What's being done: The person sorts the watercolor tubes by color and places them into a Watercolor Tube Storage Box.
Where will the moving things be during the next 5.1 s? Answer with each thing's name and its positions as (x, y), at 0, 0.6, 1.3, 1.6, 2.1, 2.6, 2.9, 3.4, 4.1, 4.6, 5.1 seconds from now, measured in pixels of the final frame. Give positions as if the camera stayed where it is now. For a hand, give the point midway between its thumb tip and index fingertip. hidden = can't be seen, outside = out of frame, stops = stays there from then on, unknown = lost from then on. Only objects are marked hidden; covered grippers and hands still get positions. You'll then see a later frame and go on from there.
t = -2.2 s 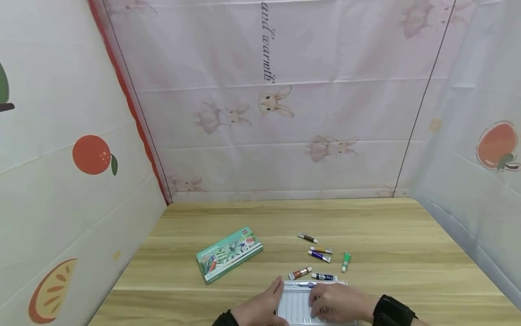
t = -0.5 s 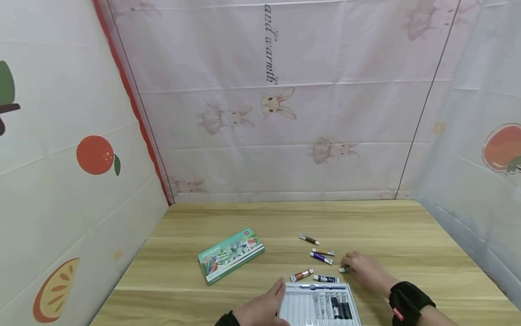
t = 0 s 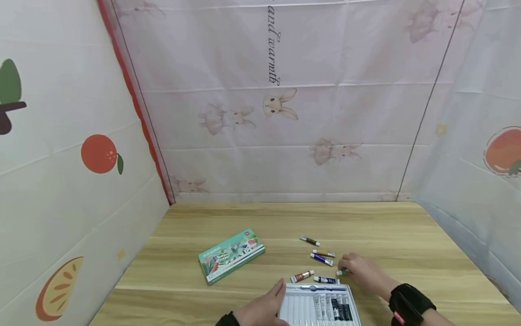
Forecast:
green paint tube: (343, 272) (330, 280) (316, 300) (312, 310) stops
ochre paint tube: (324, 253) (324, 253) (324, 253) (324, 253) (324, 253) (324, 253) (324, 253) (318, 251) (319, 251) (320, 258) (317, 273)
right hand: (338, 272) (324, 278) (307, 301) (305, 311) (305, 317) (306, 318) (305, 293) (315, 249) (315, 251) (317, 260) (313, 274)

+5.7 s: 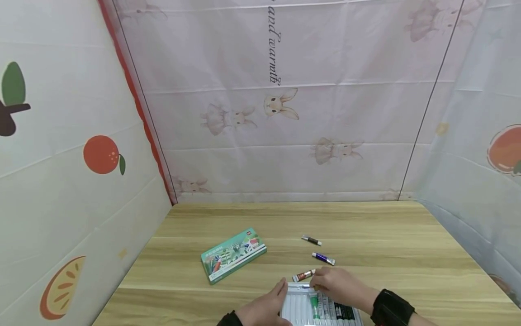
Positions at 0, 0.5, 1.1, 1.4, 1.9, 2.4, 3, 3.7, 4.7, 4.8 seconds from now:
ochre paint tube: (313, 289) hidden hidden hidden (310, 309) stops
purple paint tube: (323, 258) (323, 258) (323, 258) (323, 258) (323, 258) (316, 255) (318, 256) (317, 265) (307, 303) (305, 306)
right hand: (309, 289) (303, 310) (304, 316) (302, 317) (298, 296) (313, 254) (316, 257) (313, 267) (302, 301) (302, 304)

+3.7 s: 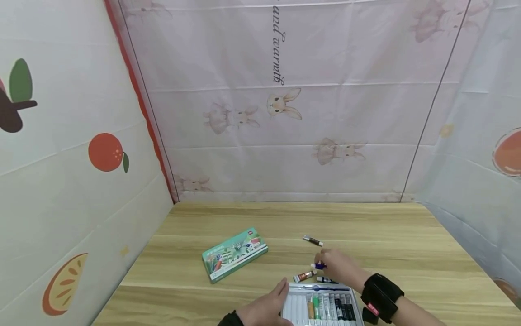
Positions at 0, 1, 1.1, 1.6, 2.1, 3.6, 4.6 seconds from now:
purple paint tube: (319, 266) (308, 304) (306, 307) hidden hidden (305, 308) (305, 308)
dark brown paint tube: (313, 241) (313, 241) (313, 241) (313, 241) (313, 241) (324, 259) (325, 263)
right hand: (314, 268) (304, 302) (303, 305) (299, 314) (297, 313) (319, 259) (320, 264)

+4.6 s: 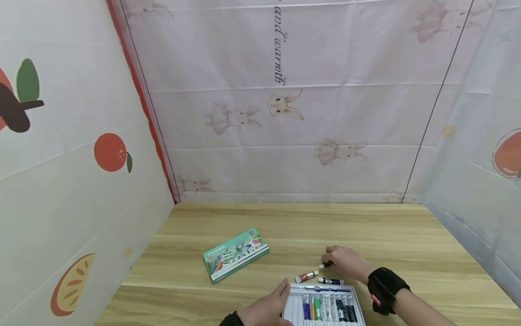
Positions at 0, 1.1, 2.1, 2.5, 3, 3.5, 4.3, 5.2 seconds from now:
dark brown paint tube: (326, 264) (315, 289) hidden hidden (300, 310) stops
red-brown paint tube: (307, 276) (307, 276) (307, 276) (307, 276) (302, 270) (322, 265) (326, 262) (323, 266)
right hand: (322, 265) (309, 288) (294, 316) (294, 316) (304, 275) (315, 266) (321, 261) (318, 268)

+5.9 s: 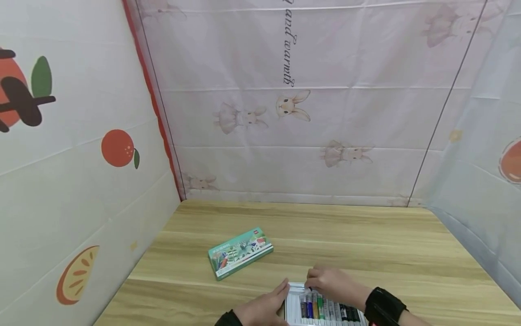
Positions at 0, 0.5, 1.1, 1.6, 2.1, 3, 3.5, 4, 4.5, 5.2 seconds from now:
white paint tube tray: (325, 306) (324, 306) (324, 306) (325, 307) (326, 306) (326, 305) (327, 302) (329, 293) stops
green paint tube: (321, 307) (321, 307) (321, 307) (321, 307) (321, 307) (321, 307) (322, 301) (325, 293) hidden hidden
ochre paint tube: (315, 309) (315, 309) (315, 309) (315, 309) (315, 309) (315, 309) (317, 304) (320, 293) hidden hidden
purple paint tube: (309, 309) (309, 309) (309, 309) (309, 309) (309, 309) (309, 309) (311, 304) (315, 292) hidden hidden
dark brown paint tube: (304, 308) (304, 308) (304, 308) (304, 308) (304, 308) (304, 308) (306, 303) (310, 292) hidden hidden
red-brown paint tube: (309, 289) (298, 305) hidden hidden (298, 305) (298, 305) (300, 300) (304, 290) hidden hidden
dark blue paint tube: (335, 281) (335, 281) (335, 281) (335, 281) (328, 281) (330, 267) (316, 275) (309, 276) (298, 290) hidden
left hand: (288, 303) (288, 303) (288, 303) (288, 303) (288, 304) (288, 304) (290, 300) (294, 289) stops
right hand: (304, 289) (293, 307) (292, 316) (292, 312) (324, 279) (323, 268) (308, 276) (304, 277) (296, 291) (294, 294)

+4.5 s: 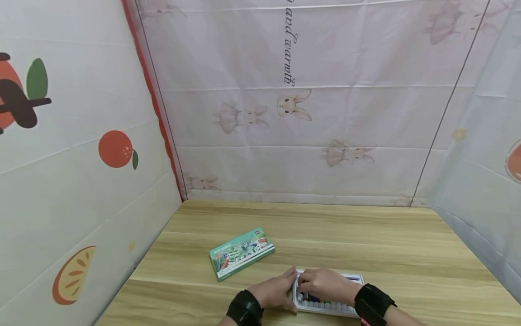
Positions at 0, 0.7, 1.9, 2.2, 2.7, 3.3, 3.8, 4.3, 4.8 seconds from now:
white paint tube tray: (329, 293) (329, 294) (330, 292) (329, 292) (321, 285) (323, 280) (324, 277) stops
green paint tube: hidden hidden hidden hidden (319, 285) (319, 280) (321, 277) stops
ochre paint tube: hidden hidden hidden hidden (314, 287) (315, 282) (316, 278) stops
purple paint tube: hidden hidden hidden hidden (309, 287) (310, 282) (311, 277) (311, 273) (310, 273)
dark blue paint tube: (300, 292) hidden hidden hidden (295, 284) (295, 275) (295, 272) stops
left hand: (296, 288) (295, 289) (296, 289) (296, 288) (294, 289) (312, 301) (311, 295) (315, 292) (315, 291)
right hand: (297, 292) (295, 296) (291, 293) (291, 292) (330, 284) (325, 296) (318, 289) (317, 285) (312, 283)

